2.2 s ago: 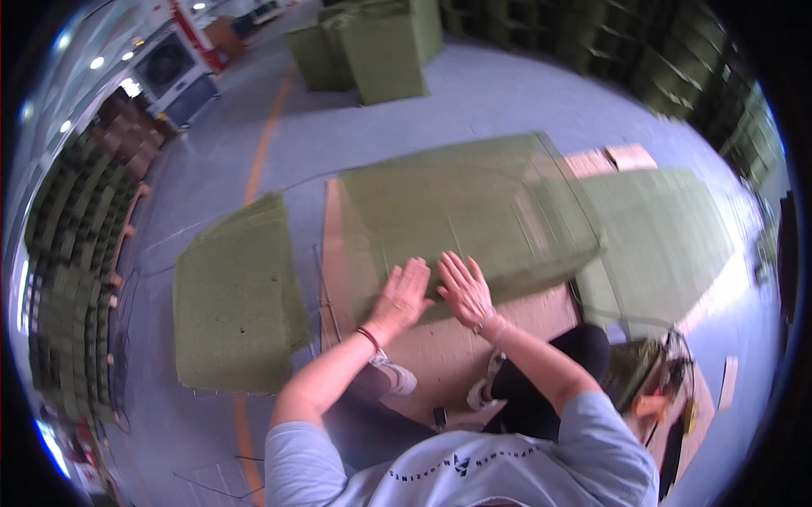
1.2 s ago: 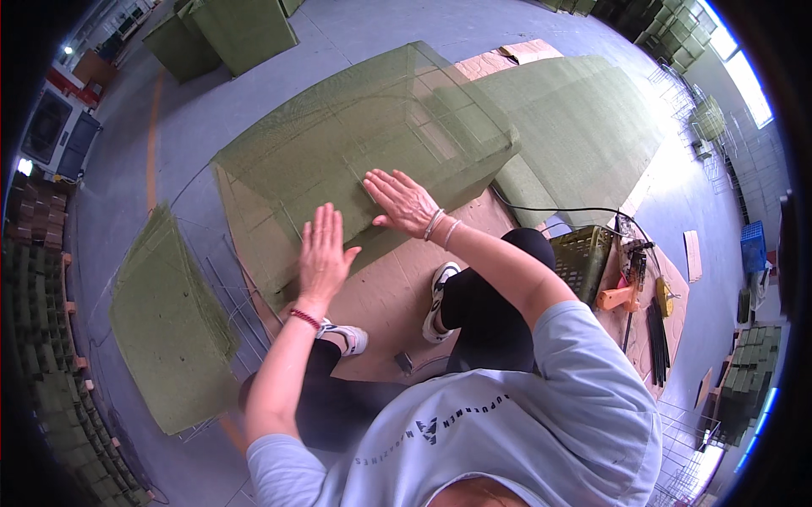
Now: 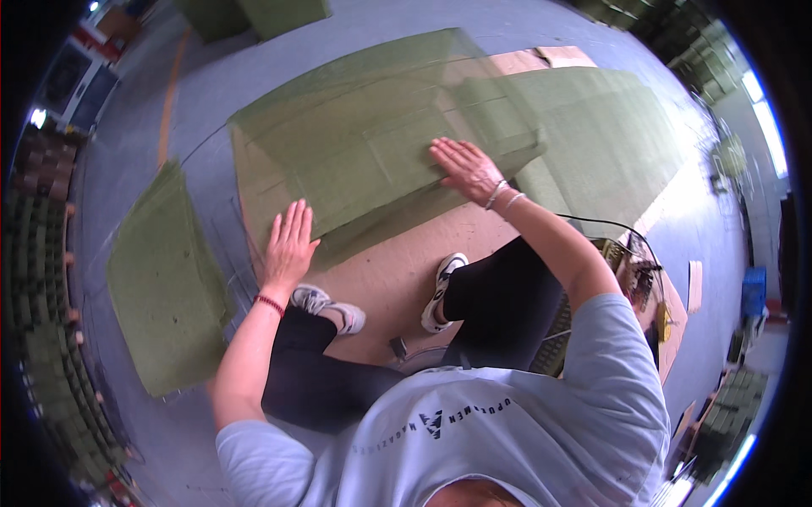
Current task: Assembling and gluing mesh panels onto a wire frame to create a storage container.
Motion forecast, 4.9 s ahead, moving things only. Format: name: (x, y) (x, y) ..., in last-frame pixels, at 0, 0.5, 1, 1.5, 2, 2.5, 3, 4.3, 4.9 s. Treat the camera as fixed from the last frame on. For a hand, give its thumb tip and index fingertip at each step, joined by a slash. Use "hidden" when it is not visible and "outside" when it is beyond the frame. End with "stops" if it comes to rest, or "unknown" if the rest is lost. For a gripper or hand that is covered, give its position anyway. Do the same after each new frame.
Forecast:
wire frame basket with green mesh: (381, 142) (382, 140) (373, 145) (371, 139) (382, 137) (388, 135) (381, 136) (382, 139) (323, 131)
left hand: (317, 244)/(309, 208) (349, 231)/(332, 195) (325, 238)/(304, 203) (316, 245)/(304, 210) (316, 242)/(301, 208) (317, 246)/(301, 213) (315, 243)/(298, 210) (271, 236)/(275, 247) (246, 277)/(250, 280)
right hand: (444, 185)/(434, 148) (356, 234)/(348, 186) (405, 197)/(408, 149) (410, 196)/(412, 152) (353, 223)/(350, 177) (470, 165)/(479, 121) (491, 141)/(503, 113) (530, 124)/(527, 128) (440, 11)/(447, 23)

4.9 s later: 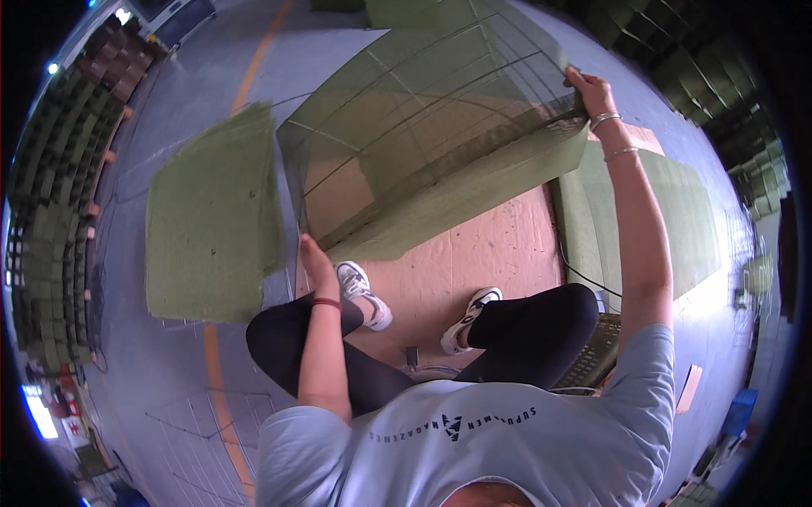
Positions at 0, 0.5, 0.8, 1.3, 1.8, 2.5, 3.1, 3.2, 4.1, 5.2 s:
wire frame basket with green mesh: (431, 133) (429, 146) (424, 141) (420, 126) (438, 100) (461, 123) (458, 124) (454, 126) (504, 138) (444, 132)
left hand: (301, 236)/(300, 241) (320, 268)/(316, 261) (327, 231)/(313, 224) (330, 240)/(341, 247) (421, 252)/(432, 251) (428, 249)/(435, 248) (371, 201)/(369, 199) (314, 175)/(315, 167) (498, 246)/(482, 241) (432, 99)/(421, 75)
right hand: (563, 70)/(564, 82) (584, 82)/(584, 90) (593, 100)/(596, 110) (584, 75)/(583, 88) (500, 39)/(523, 40) (495, 168)/(517, 160) (454, 237)/(476, 231) (448, 234)/(475, 230) (629, 383)/(628, 388) (639, 339)/(637, 329)

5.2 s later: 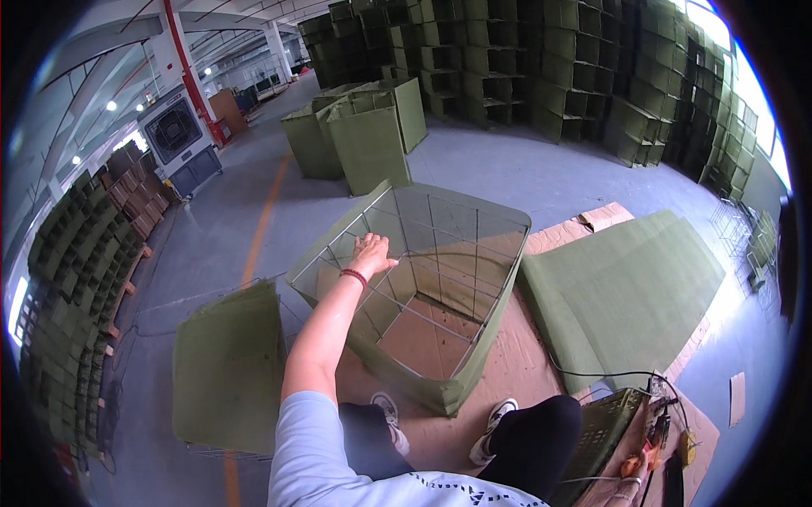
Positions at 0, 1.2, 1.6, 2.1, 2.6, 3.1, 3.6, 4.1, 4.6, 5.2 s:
wire frame basket with green mesh: (412, 292) (427, 251) (424, 286) (412, 350) (412, 356) (410, 348) (412, 342) stops
orange hot glue gun: (648, 450) (662, 442) (689, 411) (511, 424) (428, 439) (422, 430) (419, 422) (418, 414) stops
left hand: (397, 266)/(386, 246) (399, 219)/(375, 231) (405, 283)/(388, 287) (417, 333)/(409, 339) (417, 333)/(412, 346) (418, 329)/(414, 342) (417, 325)/(414, 338) (420, 328)/(417, 340) (420, 325)/(416, 338) (418, 321)/(415, 335)
right hand: (649, 395)/(643, 389) (652, 451)/(657, 436) (683, 429)/(681, 409) (515, 455)/(501, 430) (423, 467)/(418, 457) (417, 458)/(415, 448) (414, 449)/(415, 442) (413, 442)/(414, 433) (415, 440)/(414, 429) (416, 438)/(414, 425)

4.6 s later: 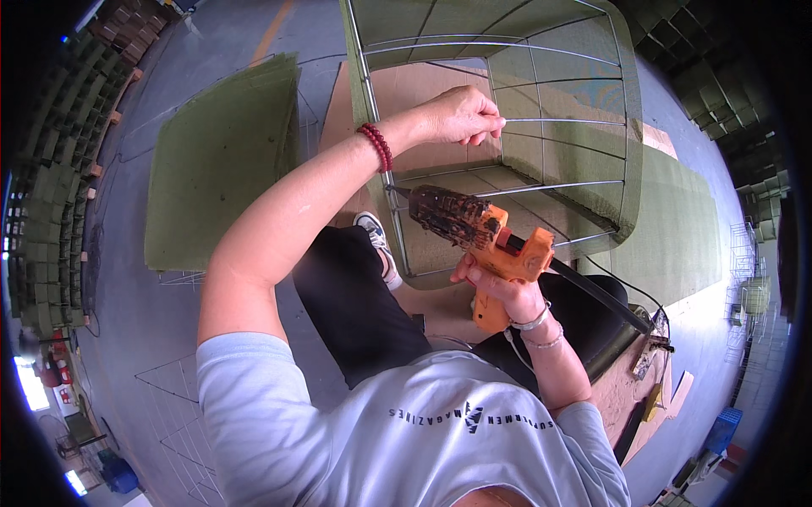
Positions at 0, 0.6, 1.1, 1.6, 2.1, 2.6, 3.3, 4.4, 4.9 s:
orange hot glue gun: (482, 236) (483, 232) (481, 226) (482, 225) (476, 211) (474, 211) (475, 220) (479, 234) (480, 240)
right hand: (468, 275)/(467, 259) (469, 273)/(468, 254) (470, 263)/(468, 244) (469, 266)/(467, 246) (462, 249)/(459, 229) (461, 248)/(458, 231) (464, 256)/(460, 242) (469, 273)/(467, 257) (469, 279)/(468, 267)

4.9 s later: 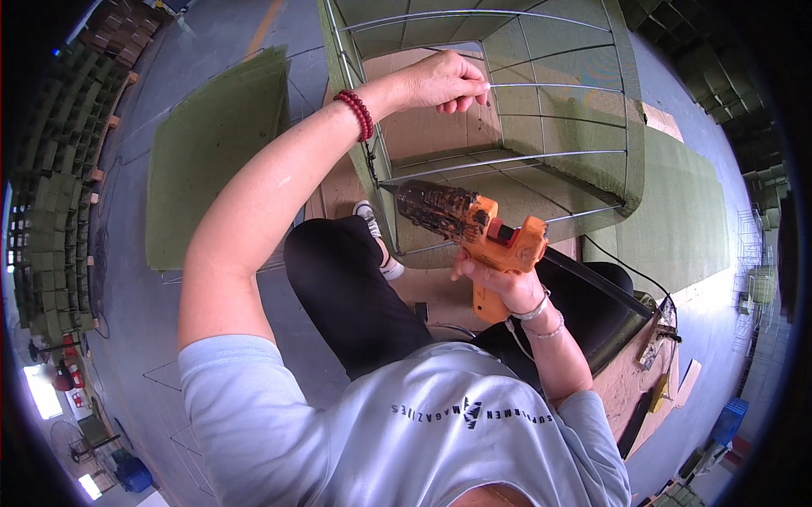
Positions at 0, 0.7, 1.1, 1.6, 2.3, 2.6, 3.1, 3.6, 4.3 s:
wire frame basket with green mesh: (482, 114) (484, 121) (485, 123) (482, 126) (480, 130) (482, 130) (483, 133) (481, 135) (481, 143)
orange hot glue gun: (473, 228) (473, 242) (475, 250) (476, 255) (472, 262) (475, 269) (476, 277) (477, 286) (476, 305)
left hand: (488, 88)/(479, 106) (491, 92)/(478, 109) (492, 92)/(479, 109) (493, 94)/(480, 112) (488, 96)/(479, 115) (491, 94)/(479, 111) (493, 97)/(478, 114) (493, 101)/(480, 118) (494, 110)/(480, 124)
right hand: (463, 270)/(462, 257) (460, 282)/(462, 270) (464, 289)/(464, 276) (465, 294)/(465, 282) (462, 302)/(463, 288) (466, 306)/(466, 294) (468, 314)/(467, 301) (470, 323)/(469, 311) (471, 345)/(471, 336)

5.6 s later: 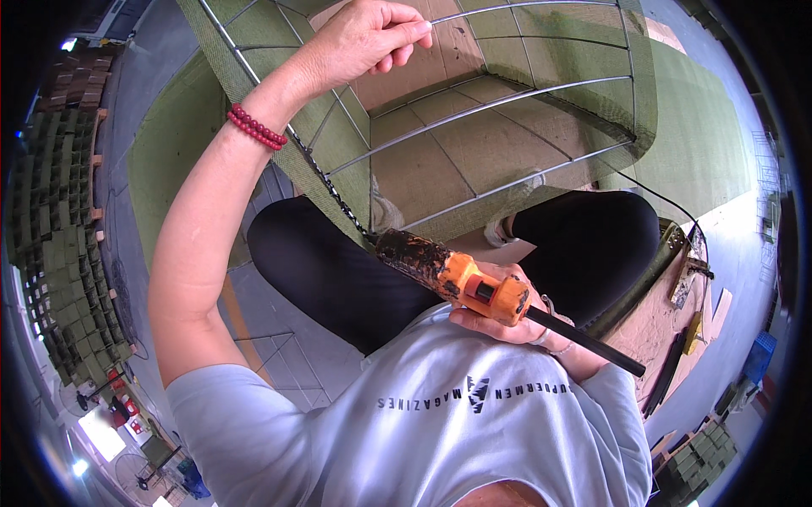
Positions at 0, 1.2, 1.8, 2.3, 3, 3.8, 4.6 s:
orange hot glue gun: (450, 275) (465, 278) (454, 270) (470, 279) (489, 275) (507, 273) (501, 273)
right hand: (454, 324)/(461, 297) (466, 321)/(468, 297) (455, 316)/(461, 293) (466, 323)/(476, 301) (481, 320)/(481, 290) (491, 315)/(497, 301) (489, 316)/(491, 305)

